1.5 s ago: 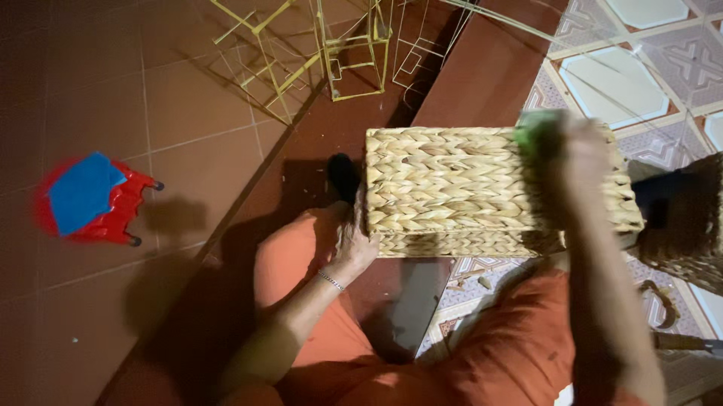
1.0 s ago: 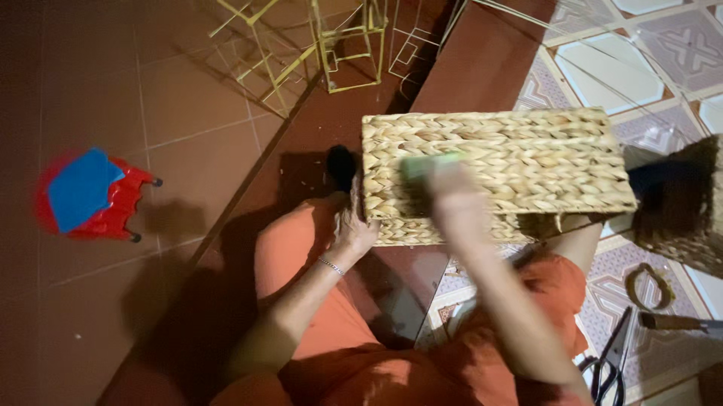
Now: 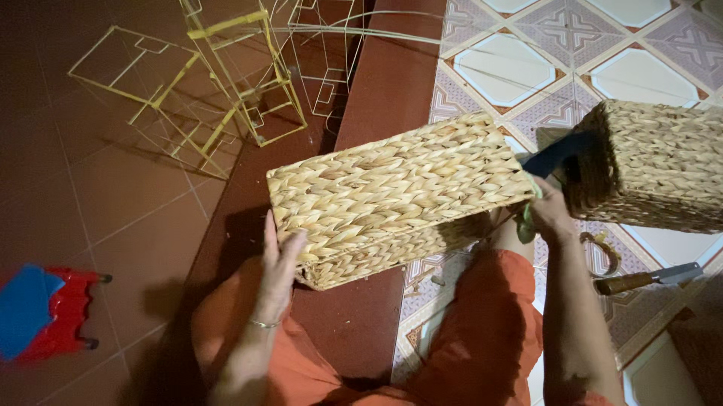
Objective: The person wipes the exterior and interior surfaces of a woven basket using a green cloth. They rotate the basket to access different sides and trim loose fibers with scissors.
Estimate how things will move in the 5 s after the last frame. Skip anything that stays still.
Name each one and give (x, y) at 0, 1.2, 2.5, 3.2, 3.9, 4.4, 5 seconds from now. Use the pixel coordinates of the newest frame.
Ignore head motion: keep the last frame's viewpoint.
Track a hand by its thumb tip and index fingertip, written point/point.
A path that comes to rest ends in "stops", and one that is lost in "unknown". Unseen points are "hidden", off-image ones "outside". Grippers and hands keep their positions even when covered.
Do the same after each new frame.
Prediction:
woven rectangular basket: (398, 197) (455, 209) (419, 195) (420, 186) (403, 191) (413, 186) (444, 214)
green cloth: (528, 214) hidden hidden (482, 97) (406, 118) (505, 126) (543, 167)
left hand: (301, 237)/(272, 217) (368, 272)/(378, 265) (382, 251)/(362, 210) (401, 260)/(378, 228) (353, 249)/(328, 226) (361, 270)/(329, 239) (343, 165)/(345, 150)

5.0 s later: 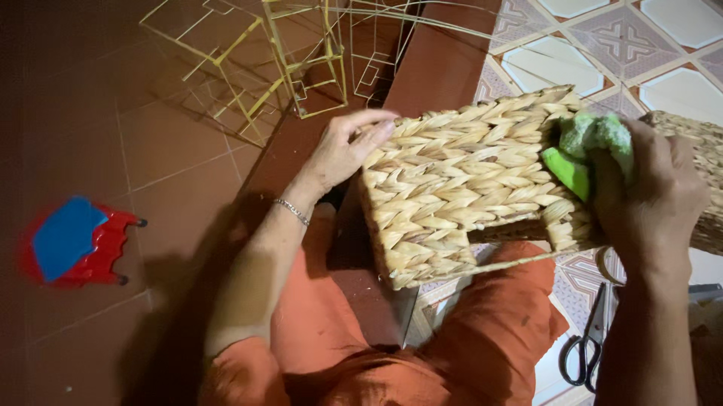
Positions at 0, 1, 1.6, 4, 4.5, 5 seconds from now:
woven rectangular basket: (480, 186) (468, 164) (444, 155) (423, 173) (414, 176) (408, 179)
green cloth: (587, 149) (506, 120) (609, 137) (394, 248) stops
left hand: (388, 127)/(391, 115) (380, 93)/(382, 108) (358, 84)/(363, 88) (364, 123)/(342, 91) (365, 218)/(355, 215) (354, 222)/(355, 227)
right hand: (600, 153)/(623, 139) (492, 141)/(507, 118) (622, 139)/(637, 116) (382, 277)/(397, 241) stops

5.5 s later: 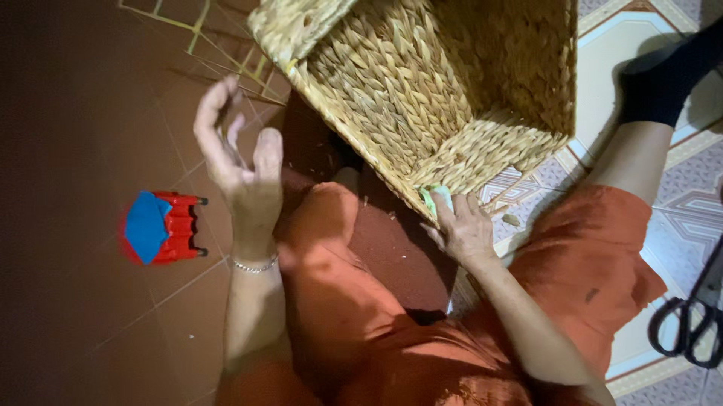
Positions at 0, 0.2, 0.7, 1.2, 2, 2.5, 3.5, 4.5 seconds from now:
woven rectangular basket: (435, 90) (429, 90) (420, 93) (422, 87) (412, 65) (387, 93) (396, 88) (373, 94)
green cloth: (436, 200) (433, 201) (428, 203) (426, 205) (443, 170) (445, 160) (449, 143) (513, 128)
left hand: (273, 134)/(230, 98) (293, 56)/(258, 7) (282, 59)/(263, 15) (284, 58)/(284, 25) (306, 33)/outside (294, 52)/(288, 15) (309, 93)/(288, 44) (303, 157)/(273, 89)
right hand: (426, 229)/(433, 191) (425, 228)/(431, 194) (421, 233)/(428, 196) (418, 234)/(425, 198) (452, 173)/(439, 152) unknown

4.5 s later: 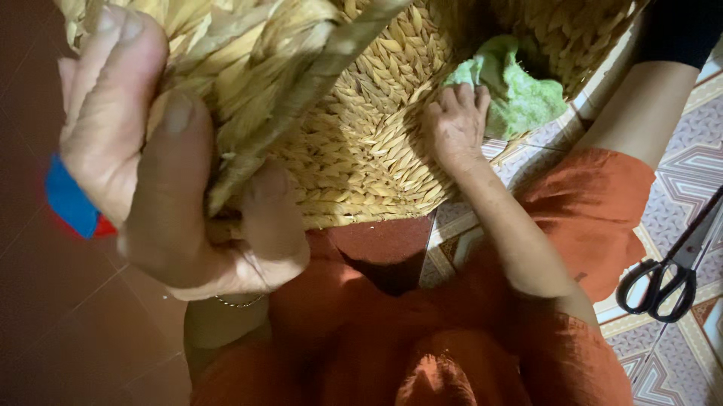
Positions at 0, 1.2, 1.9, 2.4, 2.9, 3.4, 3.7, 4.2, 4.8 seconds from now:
woven rectangular basket: (350, 96) (342, 128) (376, 139) (434, 108) (396, 136) (436, 159) (428, 156) (438, 143) (426, 132)
green cloth: (511, 90) (492, 88) (438, 221) (467, 241) stops
black-handled scissors: (672, 265) (672, 265) (672, 265) (694, 291) (710, 294) (515, 248) (506, 235) (504, 221) (560, 247)
left hand: (255, 180)/(182, 109) (263, 170)/(214, 121) (290, 174)/(262, 142) (323, 182)/(299, 151) (282, 158)/(248, 135) (305, 194)/(279, 178) (295, 165)/(275, 130) (332, 144)/(314, 109) (311, 102)/(285, 59)
right hand: (436, 115)/(437, 115) (505, 111)/(493, 76) (427, 251)/(432, 213) (636, 295)/(665, 292) (673, 294)/(681, 292) (506, 218)/(450, 223) (499, 196)/(444, 208) (491, 186)/(440, 202) (539, 235)/(520, 240)

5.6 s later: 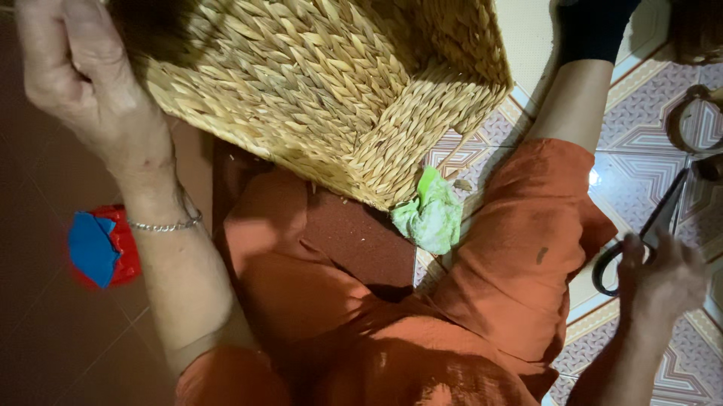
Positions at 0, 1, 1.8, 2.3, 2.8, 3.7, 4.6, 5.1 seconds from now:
woven rectangular basket: (316, 79) (345, 71) (345, 74) (312, 93) (256, 118) (272, 124) (339, 106) (321, 104)
green cloth: (429, 214) (352, 93) (387, 154) (326, 151) (463, 129) (447, 152) (552, 104) (397, 135)
left hand: (83, 18)/(114, 23) (149, 84)/(174, 34) (163, 65)/(180, 20) (103, 145)/(113, 88) (44, 224)/(46, 170) (23, 136)/(50, 71) (167, 146)/(170, 109) (180, 151)/(192, 124)
right hand: (628, 248)/(643, 243) (349, 121)/(346, 87) (374, 139)/(377, 131) (314, 159)/(309, 149) (465, 123)/(465, 124) (430, 152)/(441, 136) (527, 126)/(573, 94) (394, 142)/(395, 140)

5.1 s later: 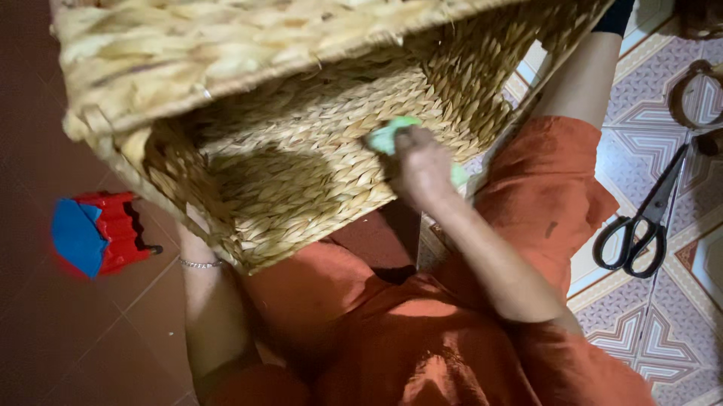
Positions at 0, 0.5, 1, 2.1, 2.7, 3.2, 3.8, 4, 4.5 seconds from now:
woven rectangular basket: (322, 107) (315, 121) (348, 115) (364, 95) (362, 99) (346, 90) (341, 100) (328, 96) (330, 72)
green cloth: (398, 139) (322, 180) (401, 110) (429, 95) (351, 136) (350, 134) (374, 148) (373, 123) (409, 20)
left hand: (181, 156)/(191, 127) (178, 186)/(186, 158) (184, 146)/(187, 115) (192, 120)/(195, 94) (196, 125)/(198, 102) (192, 132)/(195, 114) (201, 135)/(199, 122) (175, 132)/(198, 120) (179, 140)/(198, 114)
right hand: (394, 144)/(396, 142) (340, 185)/(322, 155) (394, 116)/(402, 112) (416, 107)/(432, 102) (360, 143)/(361, 131) (331, 141)/(347, 143) (367, 154)/(370, 149) (380, 125)/(385, 122) (403, 12)/outside

